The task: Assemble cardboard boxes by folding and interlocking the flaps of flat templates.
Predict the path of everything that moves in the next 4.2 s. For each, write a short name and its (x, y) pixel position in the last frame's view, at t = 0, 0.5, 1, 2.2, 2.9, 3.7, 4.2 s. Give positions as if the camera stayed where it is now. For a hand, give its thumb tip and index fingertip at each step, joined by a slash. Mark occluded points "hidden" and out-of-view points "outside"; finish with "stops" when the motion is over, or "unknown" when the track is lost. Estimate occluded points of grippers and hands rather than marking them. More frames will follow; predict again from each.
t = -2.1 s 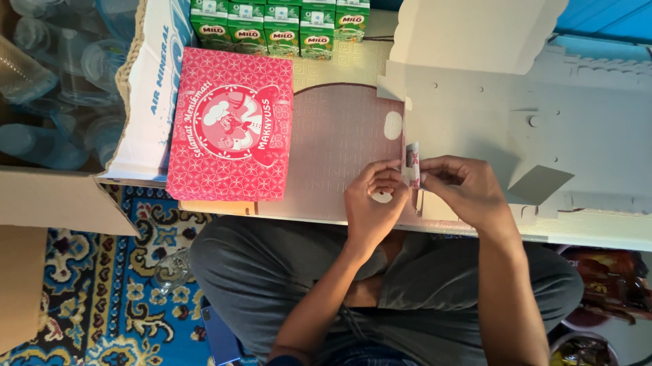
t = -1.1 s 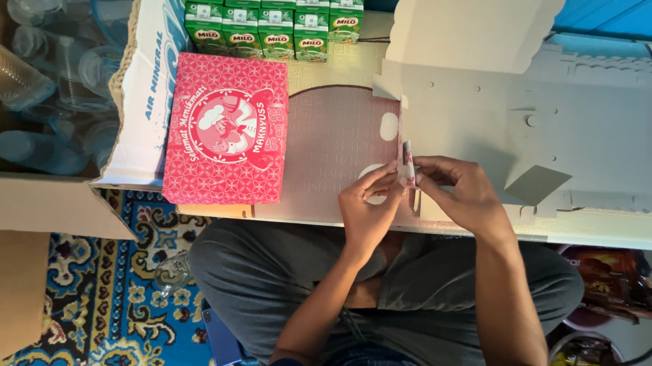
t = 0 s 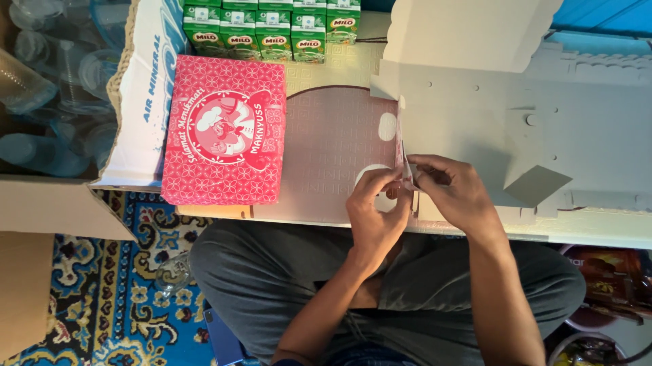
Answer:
cardboard box template with scalloped lid: (453, 97) (454, 96) (454, 96) (455, 96) (456, 97) (463, 103) (467, 103)
left hand: (406, 186)/(405, 169) (403, 188)/(406, 169) (414, 186)/(402, 158) (410, 182)/(403, 160) (409, 179)/(402, 160) (428, 193)/(402, 159) (434, 196)/(395, 155)
right hand: (417, 175)/(407, 159) (417, 171)/(407, 160) (417, 171)/(405, 157) (416, 172)/(401, 160) (414, 174)/(400, 168) (493, 180)/(484, 177) (540, 206)/(534, 199)

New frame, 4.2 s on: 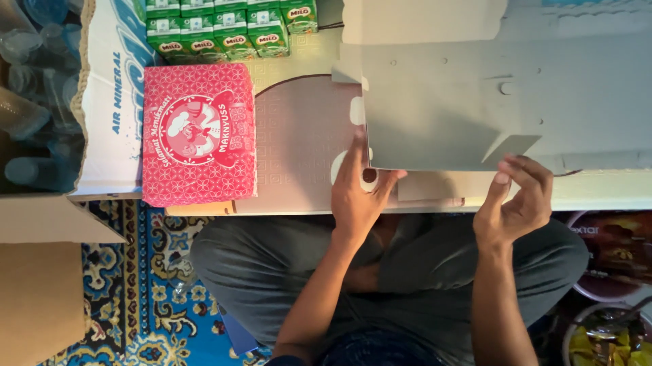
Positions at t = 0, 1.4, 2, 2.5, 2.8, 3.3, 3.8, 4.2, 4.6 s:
cardboard box template with scalloped lid: (422, 75) (441, 127) (439, 85) (440, 68) (444, 60) (447, 49) (445, 49) (439, 54) (438, 53)
left hand: (403, 174)/(358, 137) (384, 187)/(357, 146) (384, 178)/(360, 139) (388, 175)/(360, 135) (398, 174)/(358, 138) (412, 183)/(357, 125) (402, 169)/(358, 109) (394, 174)/(355, 108) (398, 168)/(358, 118)
right hand: (506, 172)/(502, 166) (571, 332)/(598, 309) (554, 259)/(571, 256) (552, 217)/(554, 225) (573, 194)/(573, 213) (563, 168)/(570, 153) (397, 173)/(397, 154) (364, 169)/(367, 161) (411, 162)/(407, 142)

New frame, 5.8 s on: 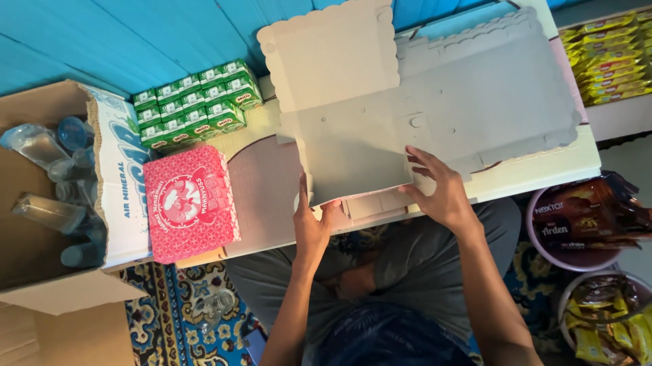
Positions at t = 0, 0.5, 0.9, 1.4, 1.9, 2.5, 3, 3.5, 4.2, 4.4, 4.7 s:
left hand: (340, 200)/(301, 174) (353, 205)/(299, 178) (388, 194)/(375, 177) (383, 189)/(377, 186) (407, 187)/(389, 175) (417, 163)/(408, 164) (414, 162)/(407, 163) (412, 164)/(406, 165) (403, 168)/(397, 167) stops
right hand: (400, 188)/(409, 148) (401, 187)/(408, 152) (400, 186)/(409, 151) (400, 185)/(408, 151) (403, 187)/(410, 155) (429, 176)/(429, 154) (443, 173)/(446, 168) (434, 175)/(441, 169) (419, 176)/(423, 162) (417, 176)/(420, 161) (420, 175)/(418, 161)

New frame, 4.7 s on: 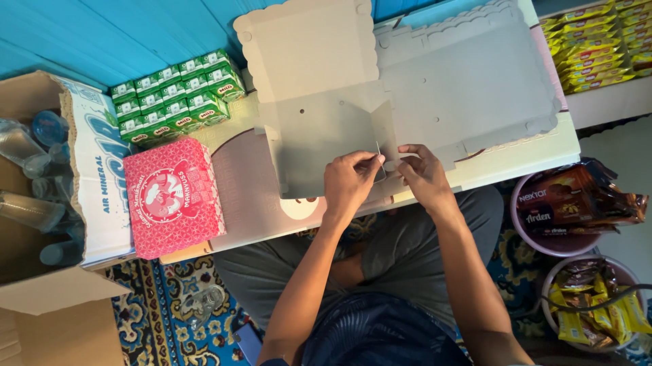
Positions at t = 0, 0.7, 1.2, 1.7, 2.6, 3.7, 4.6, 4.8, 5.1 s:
left hand: (383, 156)/(378, 157) (382, 158)/(379, 156) (381, 156)/(380, 155) (382, 157)/(381, 155) (372, 165)/(374, 156) (371, 166)/(371, 155) (370, 168)/(371, 154) stops
right hand: (402, 165)/(400, 151) (393, 162)/(397, 151) (388, 162)/(393, 152) (386, 161)/(393, 152) (384, 164)/(393, 154) (385, 169)/(386, 155) (383, 168)/(383, 157) (384, 167)/(382, 157) (377, 171)/(380, 157)

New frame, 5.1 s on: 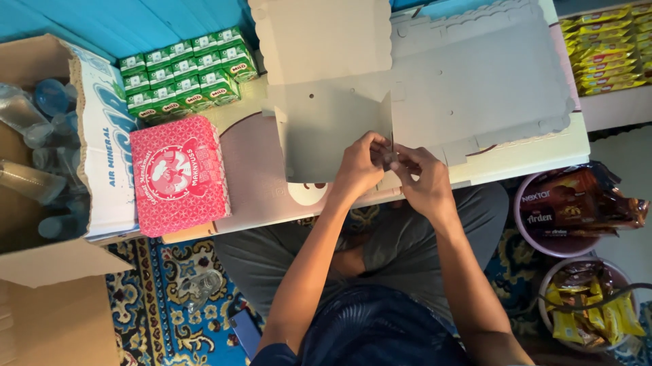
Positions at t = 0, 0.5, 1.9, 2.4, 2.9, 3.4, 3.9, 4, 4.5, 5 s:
cardboard box template with scalloped lid: (332, 96) (329, 97) (319, 108) (319, 101) (317, 100) (316, 104) stops
left hand: (384, 161)/(387, 147) (384, 166)/(384, 150) (321, 203)/(266, 165) (324, 185)/(276, 148) (320, 177)/(285, 147) (324, 194)/(261, 145) (329, 182)/(280, 141) (330, 180)/(285, 141) (330, 188)/(271, 142) (344, 184)/(285, 136)
right hand: (393, 160)/(397, 145) (392, 165)/(396, 151) (365, 189)/(403, 131) (360, 179)/(395, 130) (357, 170)/(378, 129) (364, 187)/(407, 118) (352, 181)/(377, 122) (352, 178)/(374, 124) (351, 185)/(381, 118) (338, 190)/(366, 119)

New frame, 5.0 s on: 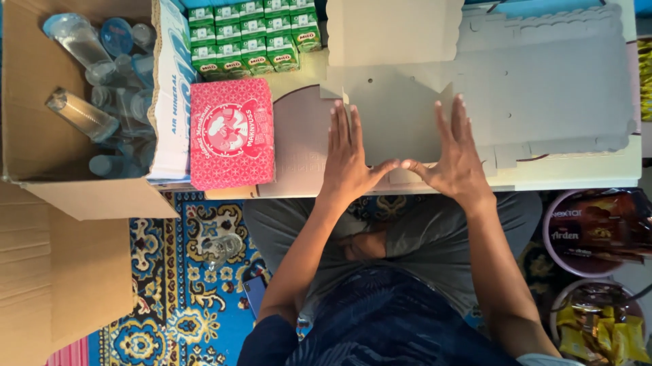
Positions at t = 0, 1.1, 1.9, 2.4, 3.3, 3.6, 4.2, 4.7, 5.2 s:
left hand: (403, 163)/(353, 107) (371, 177)/(318, 123) (369, 161)/(342, 130) (374, 166)/(341, 135) (350, 156)/(325, 126) (322, 105)/(307, 94) (333, 83)/(317, 89) (344, 79)/(319, 78) (352, 89)/(338, 71)
right hand: (396, 168)/(439, 102) (428, 178)/(472, 116) (410, 163)/(447, 124) (412, 166)/(456, 125) (471, 141)/(481, 106) (493, 82)/(488, 74) (466, 71)/(476, 68) (467, 64)/(473, 63) (466, 63)/(472, 57)

